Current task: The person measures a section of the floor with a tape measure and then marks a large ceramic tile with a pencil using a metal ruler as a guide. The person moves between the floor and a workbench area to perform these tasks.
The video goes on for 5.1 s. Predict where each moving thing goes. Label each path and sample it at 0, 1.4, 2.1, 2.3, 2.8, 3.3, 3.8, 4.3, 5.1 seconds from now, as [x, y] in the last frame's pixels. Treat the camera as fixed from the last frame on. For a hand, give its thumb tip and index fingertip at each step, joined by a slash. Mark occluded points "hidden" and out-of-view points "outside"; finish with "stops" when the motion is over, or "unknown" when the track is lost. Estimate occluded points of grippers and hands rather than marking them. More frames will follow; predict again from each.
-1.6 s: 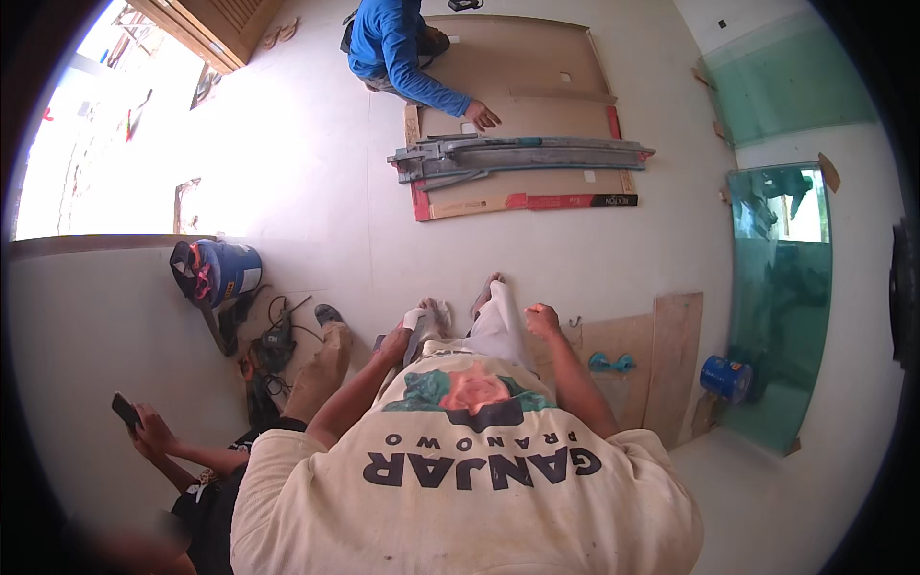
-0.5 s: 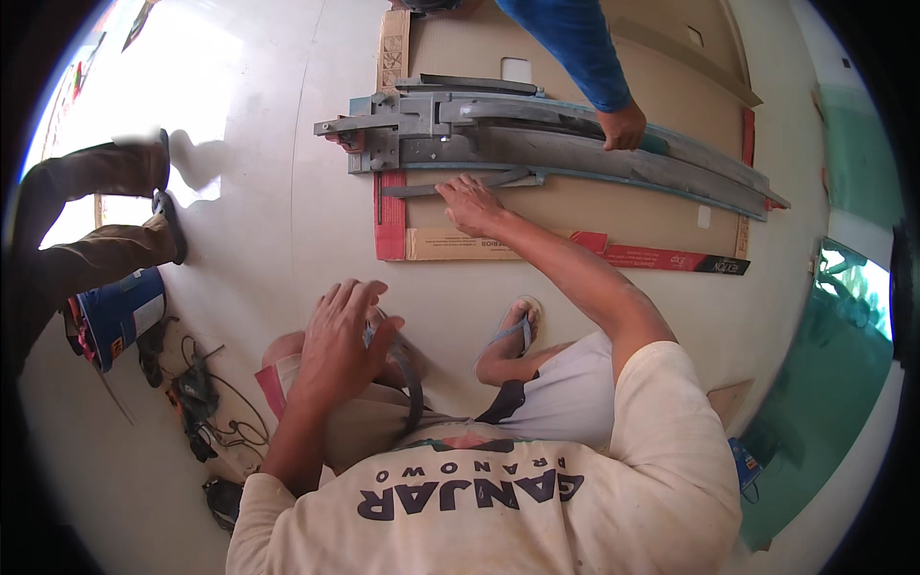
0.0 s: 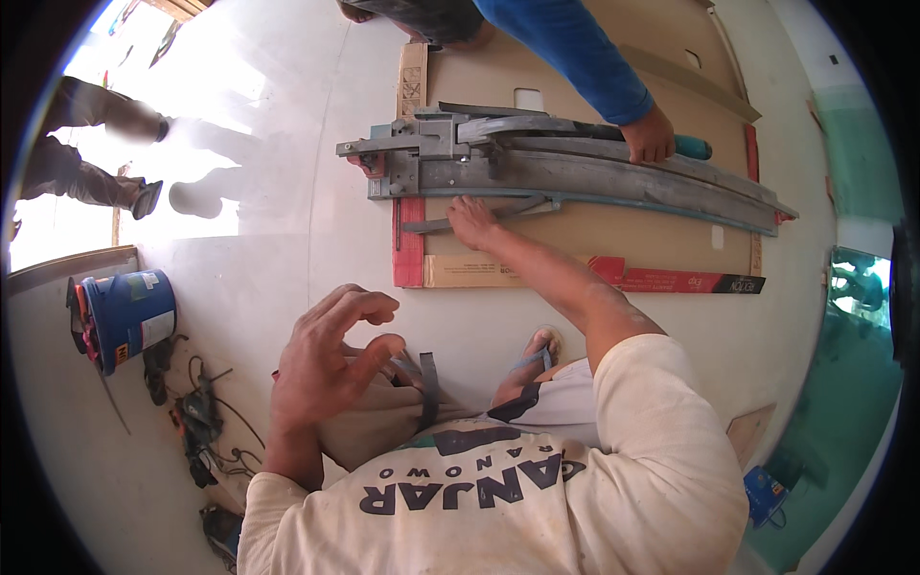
long grey manual tile cutter: [575, 167] [575, 164] [567, 168] [560, 156] [554, 157] [551, 151] [556, 169] [567, 181] [578, 181]
large flattened cardboard box: [575, 103] [585, 97] [568, 108] [581, 102] [597, 98] [582, 87] [573, 104] [584, 113] [587, 112]
left hand: [404, 344]/[387, 312] [430, 252]/[405, 232] [435, 246]/[411, 229] [437, 247]/[414, 230] [433, 247]/[418, 236] [388, 236]/[388, 246] [383, 246]/[366, 251] [442, 280]/[439, 256] [433, 280]/[430, 266]
right hand: [460, 226]/[456, 222] [514, 301]/[514, 298] [391, 164]/[390, 137] [390, 163]/[398, 142] [385, 159]/[397, 141] [385, 156]/[394, 138] [392, 176]/[398, 159] [462, 205]/[462, 193] [566, 289]/[574, 262]

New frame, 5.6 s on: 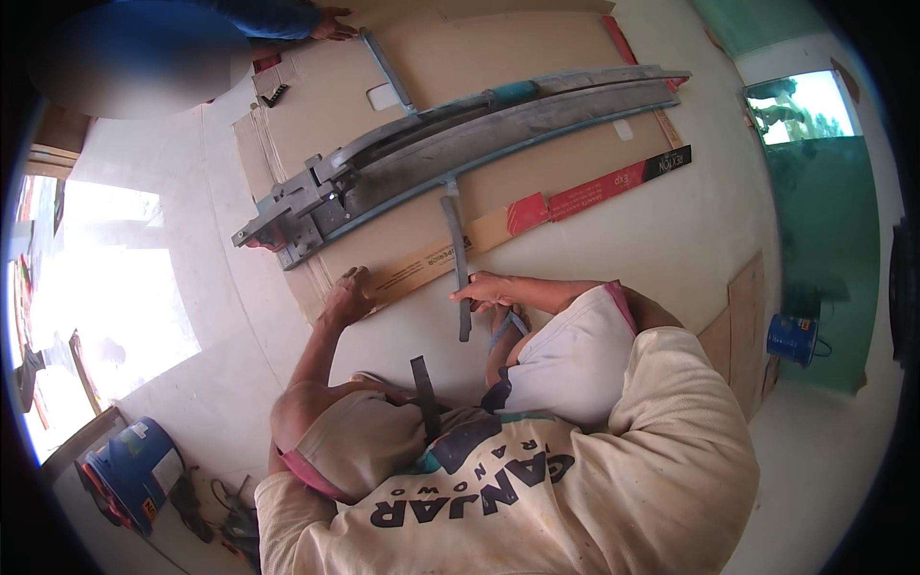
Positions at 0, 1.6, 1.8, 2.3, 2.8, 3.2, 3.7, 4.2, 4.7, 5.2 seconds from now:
large flattened cardboard box: [431, 75] [441, 82] [443, 77] [443, 72] [438, 73] [440, 76] [458, 71] stops
left hand: [375, 296]/[367, 279] [418, 342]/[422, 326] [426, 353]/[429, 334] [432, 331]/[427, 324] [411, 319]/[410, 311] [394, 294]/[394, 287] [291, 299]/[288, 289] [579, 524]/[543, 473] [777, 362]/[731, 297] [744, 259]/[716, 217]
right hand: [448, 297]/[460, 297] [467, 300]/[468, 307] [485, 294]/[486, 290] [561, 225]/[556, 198] [577, 269]/[571, 246] [570, 234]/[570, 228] [582, 239]/[581, 231] [686, 468]/[684, 464] [770, 356]/[762, 358] [770, 348]/[761, 349]

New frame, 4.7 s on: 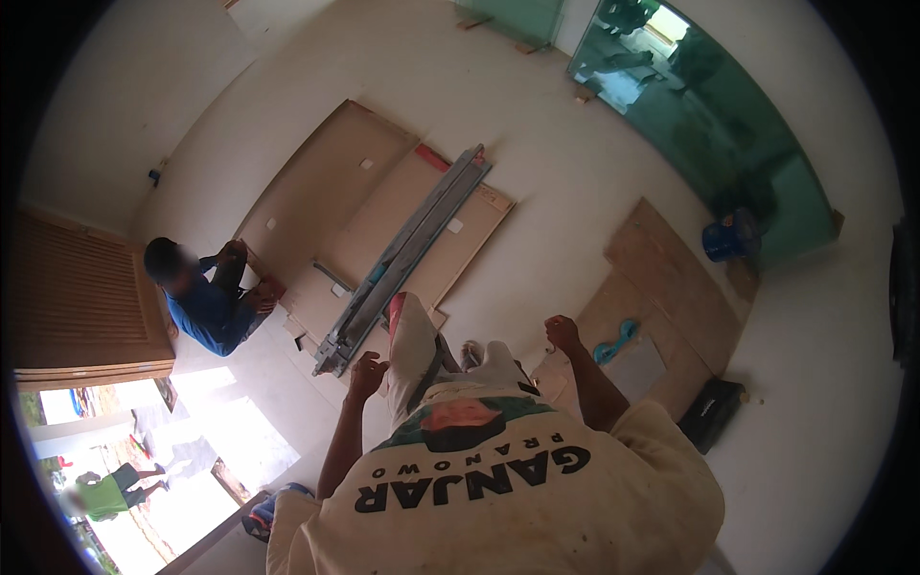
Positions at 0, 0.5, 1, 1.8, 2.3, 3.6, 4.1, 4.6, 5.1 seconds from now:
long grey manual tile cutter: [400, 259] [400, 259] [400, 259] [410, 271] [407, 265] [397, 270] [411, 280] [386, 285] [386, 285]
left hand: [387, 365]/[376, 358] [426, 324]/[417, 314] [455, 231]/[447, 233] [449, 201]/[440, 193] [446, 201]/[441, 201] [444, 202]/[438, 201] [453, 202]/[445, 203] [428, 222]/[424, 231] [531, 305]/[535, 315]
right hand: [543, 324]/[544, 326] [543, 319]/[547, 320] [571, 242]/[573, 246] [497, 206]/[498, 193] [491, 211]/[490, 196] [503, 194]/[508, 186] [507, 197]/[514, 190] [517, 191]/[517, 186] [512, 165]/[511, 164]

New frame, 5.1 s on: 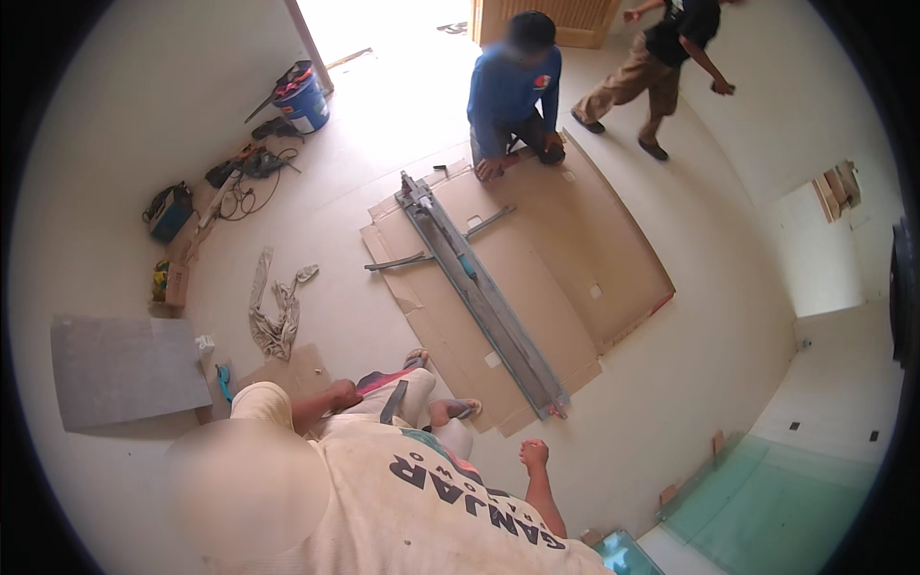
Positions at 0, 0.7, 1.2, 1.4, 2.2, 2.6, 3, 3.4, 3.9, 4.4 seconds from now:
left hand: [361, 397]/[354, 397] [309, 419]/[309, 421] [296, 385]/[298, 386] [289, 363]/[292, 364] [250, 256]/[254, 263] [263, 219]/[267, 217] [301, 134]/[305, 134] [333, 91]/[337, 93] [344, 66]/[346, 68] [348, 44]/[350, 46]
right hand: [522, 442]/[525, 441] [447, 351]/[449, 352] [436, 271]/[440, 273] [411, 230]/[416, 234] [380, 180]/[383, 184] [391, 169]/[395, 174] [403, 75]/[408, 80] [407, 51]/[412, 57] [427, 42]/[428, 46] [437, 27]/[440, 28]

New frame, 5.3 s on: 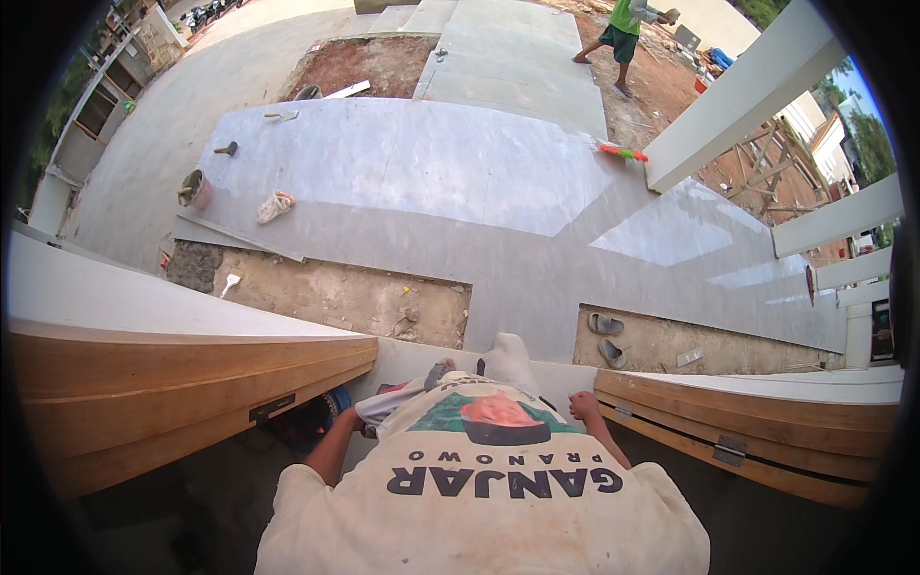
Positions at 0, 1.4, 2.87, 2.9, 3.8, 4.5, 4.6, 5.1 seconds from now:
tape measure: hidden [412, 227] [301, 172] [296, 177] [322, 128] [359, 140] [365, 141] [368, 132]
left hand: [378, 418]/[382, 416] [426, 227]/[411, 237] [294, 154]/[302, 177] [291, 159]/[298, 181] [314, 120]/[316, 143] [362, 143]/[367, 156] [366, 148]/[374, 156] [375, 145]/[377, 143]
right hand: [568, 396]/[569, 401] [540, 178]/[542, 178] [339, 108]/[341, 111] [335, 110]/[337, 114] [311, 128]/[316, 132] [271, 190]/[272, 186] [254, 205]/[255, 201] [252, 267]/[253, 261]

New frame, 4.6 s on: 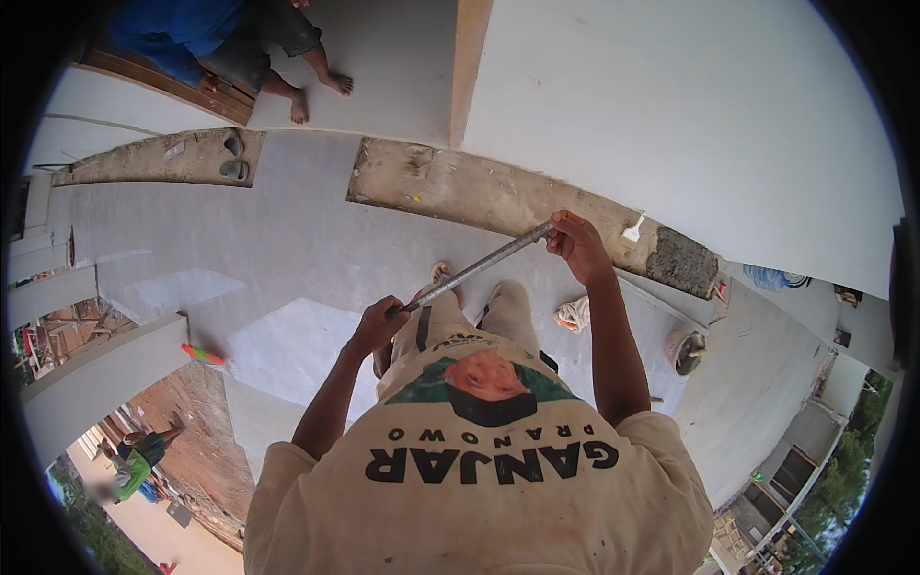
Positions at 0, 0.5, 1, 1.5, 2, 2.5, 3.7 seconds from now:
tape measure: [392, 312] [390, 329] [414, 322] [400, 281] [407, 260] [413, 263] [414, 256]
left hand: [407, 319]/[401, 309] [402, 329]/[403, 335] [420, 315]/[420, 322] [404, 277]/[404, 282] [411, 256]/[411, 262] [417, 257]/[417, 265] [418, 250]/[418, 258]
right hand: [552, 216]/[554, 226] [544, 134]/[546, 145] [504, 174]/[501, 182] [469, 226]/[467, 230] [470, 246]/[464, 244] [479, 260]/[473, 252] [481, 261]/[475, 253]

